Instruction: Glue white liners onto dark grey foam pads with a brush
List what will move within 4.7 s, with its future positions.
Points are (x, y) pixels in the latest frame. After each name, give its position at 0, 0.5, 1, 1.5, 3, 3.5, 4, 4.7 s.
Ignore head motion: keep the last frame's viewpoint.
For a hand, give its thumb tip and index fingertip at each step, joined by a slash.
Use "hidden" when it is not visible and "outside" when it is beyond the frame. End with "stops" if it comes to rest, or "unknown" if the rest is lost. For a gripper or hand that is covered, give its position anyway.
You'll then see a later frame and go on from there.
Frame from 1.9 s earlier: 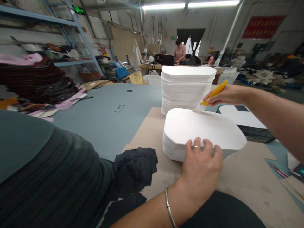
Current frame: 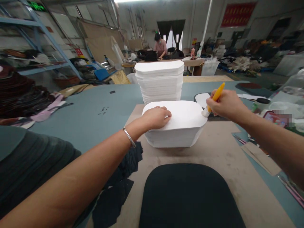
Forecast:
yellow-handled glue brush: (214, 99) (234, 111) (277, 120) (199, 111) hidden (264, 186) (258, 212) (252, 209)
white oval liner: (175, 114) (175, 114) (170, 113) hidden (187, 116) (189, 188) (194, 211) (190, 209)
left hand: (170, 118)/(170, 120) (173, 116)/(170, 119) (205, 111)/(200, 109) unknown
right hand: (208, 102)/(210, 105) (219, 111)/(223, 115) (253, 113)/(245, 113) (190, 115)/(191, 108) (200, 167)/(199, 165) (241, 190)/(246, 185) (239, 213)/(244, 212) (235, 210)/(240, 210)

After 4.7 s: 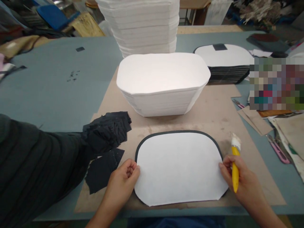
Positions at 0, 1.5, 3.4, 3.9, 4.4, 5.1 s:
yellow-handled glue brush: (236, 165) (233, 159) (206, 134) (199, 151) (189, 175) (202, 155)
white oval liner: (180, 168) (184, 170) (181, 176) stops
small black fabric patch: hidden hidden hidden (105, 170) (100, 172) (177, 158)
left hand: (141, 166)/(136, 174) (156, 159)/(152, 149) (169, 166)/(167, 152) (100, 182)/(99, 180) (92, 186)/(98, 188) (169, 160)/(168, 147)
right hand: (220, 166)/(224, 165) (222, 165)/(221, 161) (193, 131)/(197, 134) unknown

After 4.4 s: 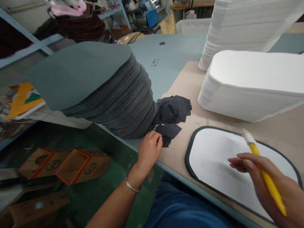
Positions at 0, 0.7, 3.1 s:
yellow-handled glue brush: (264, 171) (286, 162) outside
dark grey foam pad: (81, 71) (81, 71) (225, 177)
small black fabric patch: (166, 132) (242, 153) hidden
left hand: (160, 138)/(163, 141) (232, 150)/(231, 140) (170, 137)/(177, 144)
right hand: (244, 163)/(237, 157) (257, 157)/(265, 157) (303, 184)/outside

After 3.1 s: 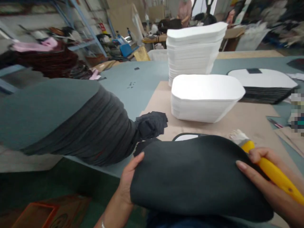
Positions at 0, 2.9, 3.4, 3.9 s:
yellow-handled glue brush: (268, 168) hidden hidden (197, 68)
dark grey foam pad: (199, 177) (209, 162) stops

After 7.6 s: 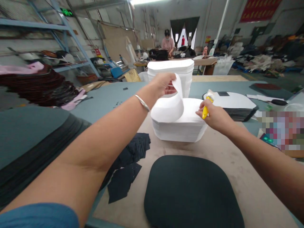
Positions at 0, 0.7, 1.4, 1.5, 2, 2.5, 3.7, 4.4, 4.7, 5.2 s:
yellow-handled glue brush: (207, 106) (204, 126) (294, 183) (283, 194) (253, 197) (254, 200) (253, 196) (250, 196) (246, 196) (227, 187)
white oval liner: (169, 104) (195, 73) (199, 172) (198, 187) (191, 193) (193, 194) (194, 195) (193, 198) (192, 197) (188, 195)
left hand: (175, 82)/(179, 81) outside (148, 154)/(145, 160) (151, 168)/(147, 175) (152, 183)/(149, 191) (152, 184)/(150, 193) (154, 184)/(151, 190) (151, 184)/(149, 185) (189, 189)/(188, 169) unknown
right hand: (197, 113)/(201, 109) (185, 123)/(189, 120) (259, 178)/(271, 171) (252, 191)/(264, 188) (235, 198)/(241, 197) (236, 202)/(241, 199) (235, 201)/(240, 195) (234, 201)/(240, 196) (232, 201)/(234, 196) unknown

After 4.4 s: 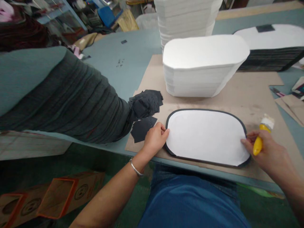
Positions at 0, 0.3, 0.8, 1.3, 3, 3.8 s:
yellow-handled glue brush: (261, 136) (257, 136) (240, 130) (224, 124) (216, 136) (226, 118)
small black fabric patch: hidden hidden hidden hidden (140, 127) (203, 123)
left hand: (166, 129)/(164, 130) (202, 132)/(202, 117) unknown

